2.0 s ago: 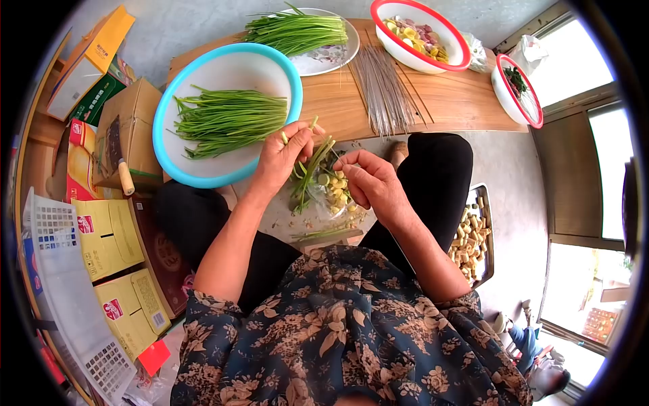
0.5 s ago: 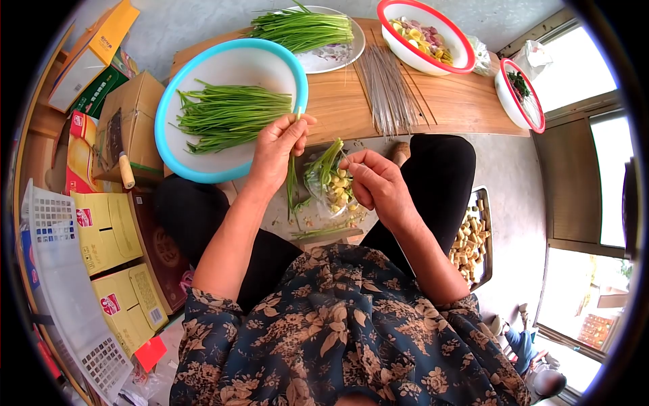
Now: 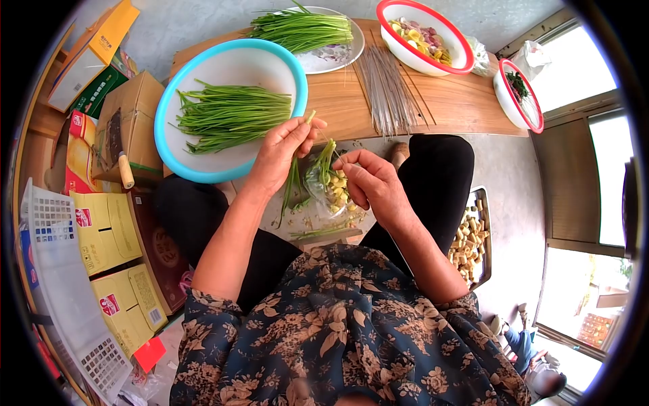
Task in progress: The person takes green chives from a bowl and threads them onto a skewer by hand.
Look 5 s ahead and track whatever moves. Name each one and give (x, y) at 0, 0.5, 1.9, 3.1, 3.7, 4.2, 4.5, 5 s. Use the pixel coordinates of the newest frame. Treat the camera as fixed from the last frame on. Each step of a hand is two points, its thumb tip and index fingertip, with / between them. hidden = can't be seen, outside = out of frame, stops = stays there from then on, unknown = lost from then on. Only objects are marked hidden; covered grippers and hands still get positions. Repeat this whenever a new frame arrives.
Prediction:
metal skewer with threaded chives: (340, 159) hidden (346, 159) hidden hidden (371, 167) (360, 170) (349, 174)
small bunch of green chives: (296, 152) (295, 155) (310, 169) hidden hidden hidden hidden hidden
bunch of green chives: hidden hidden hidden (246, 103) (205, 49) (301, 155) (303, 175) (297, 177)
left hand: (308, 124)/(322, 125) (310, 125)/(324, 129) (329, 147)/(337, 154) (273, 100)/(280, 96) (190, 23)/(192, 15) (306, 99)/(307, 105) (311, 132)/(312, 136) (306, 133)/(308, 135)

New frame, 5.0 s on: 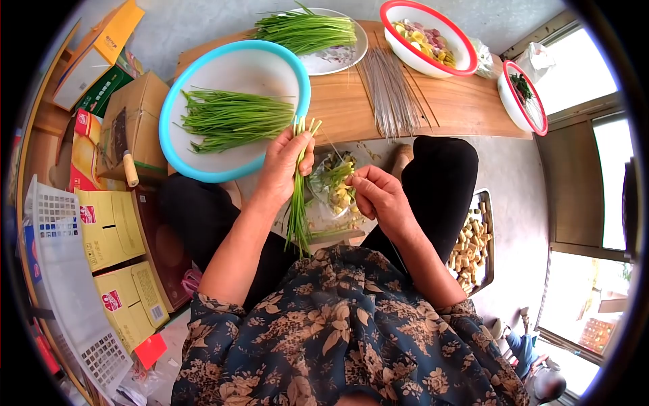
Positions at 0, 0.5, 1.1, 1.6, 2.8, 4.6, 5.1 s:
bunch of green chives: (298, 178) (299, 177) (298, 176) (297, 175) (300, 176) (287, 169) (305, 174)
left hand: (308, 134)/(310, 136) (305, 134)/(310, 137) (311, 137)/(313, 137) (311, 136)/(315, 137) (318, 142)/(320, 140) (313, 140)/(311, 138) (329, 153)/(327, 148)

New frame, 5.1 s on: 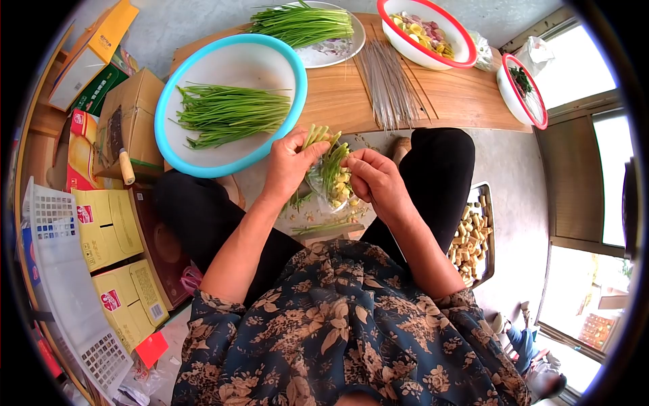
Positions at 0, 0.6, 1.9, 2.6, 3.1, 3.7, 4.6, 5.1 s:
metal skewer with threaded chives: (346, 158) (362, 164) (345, 174) (343, 162) (386, 149) (356, 168) (349, 175) (350, 177)
bunch of green chives: (302, 167) (299, 167) (296, 165) (304, 173) (285, 166) (297, 170) (294, 170) (286, 168)
left hand: (326, 145)/(324, 140) (308, 130)/(315, 122) (307, 131)/(307, 130) (321, 143)/(320, 142) (296, 119)/(305, 116) (309, 128)/(309, 132) stops
right hand: (351, 159)/(344, 166) (368, 165)/(360, 171) (350, 176)/(344, 184) (347, 163)/(340, 171) (391, 153)/(383, 157) (361, 169)/(354, 176) (353, 175)/(347, 183) (355, 178)/(350, 185)

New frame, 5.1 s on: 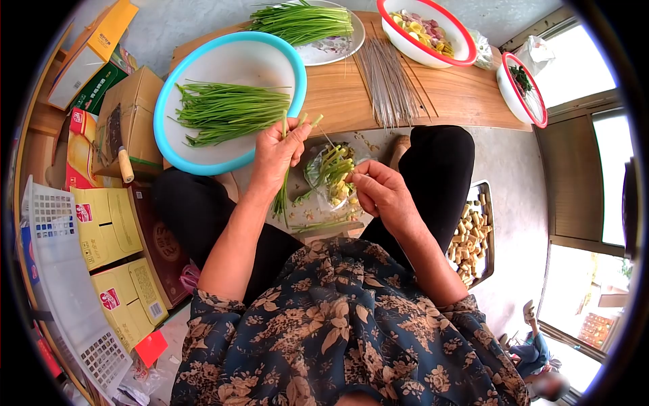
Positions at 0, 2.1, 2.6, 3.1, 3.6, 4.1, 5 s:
metal skewer with threaded chives: (350, 174) (346, 169) (345, 170) (344, 169) (343, 168) (342, 167) (356, 160)
bunch of green chives: (286, 165) (291, 163) (291, 163) (291, 164) (284, 154) (285, 158) (287, 134)
left hand: (306, 125)/(306, 130) (308, 122)/(322, 127) (308, 123)/(322, 128) (308, 125)/(322, 129) (309, 127)/(316, 134) (315, 129)/(316, 127) (297, 118)/(313, 122)

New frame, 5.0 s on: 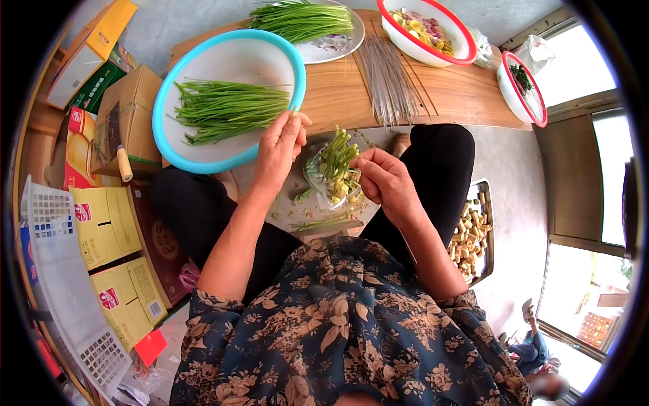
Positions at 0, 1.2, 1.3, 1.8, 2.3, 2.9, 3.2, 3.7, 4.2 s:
metal skewer with threaded chives: (356, 158) (344, 168) (344, 169) (344, 168) (346, 163) (347, 166) (362, 162) stops
bunch of green chives: (287, 132) (291, 132) (291, 132) (296, 134) (313, 146) hidden hidden hidden hidden
left hand: (297, 116)/(313, 120) (302, 124)/(305, 121) (303, 125)/(304, 122) (305, 130)/(306, 126) (320, 141)/(324, 138) (327, 151)/(332, 147) (284, 112)/(289, 108) (265, 112)/(268, 101) (265, 101)/(263, 91)
right hand: (361, 159)/(354, 166) (349, 170)/(342, 178) (349, 171)/(342, 179) (348, 170)/(343, 178) (354, 164)/(346, 173) (351, 166)/(346, 175) (366, 162)/(362, 168) stops

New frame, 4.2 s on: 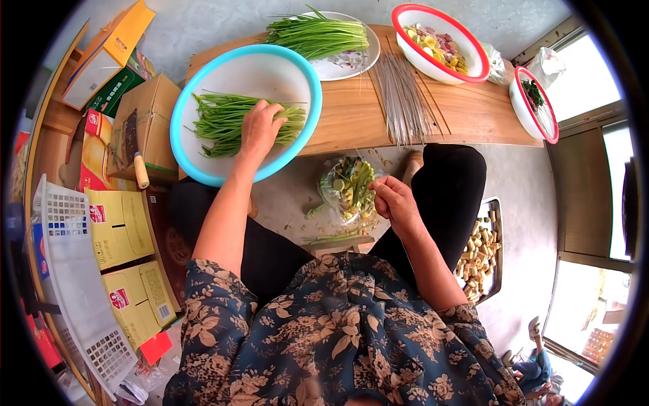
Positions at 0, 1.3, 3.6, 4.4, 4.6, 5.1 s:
metal skewer with threaded chives: (371, 182) (371, 187) (360, 198) (377, 182) (366, 189) (353, 195)
bunch of green chives: (253, 120) (313, 188) (304, 187) (299, 179) (302, 182) (305, 186)
left hand: (281, 119)/(280, 109) (331, 149)/(328, 149) (325, 153)/(322, 152) (308, 140)/(309, 138) (313, 144)/(314, 143) (319, 148)/(319, 145)
right hand: (376, 183)/(371, 190) (377, 190)/(370, 195) (368, 199)/(361, 205) (381, 186)/(374, 191) (372, 189)/(365, 195) (359, 195)/(353, 202)

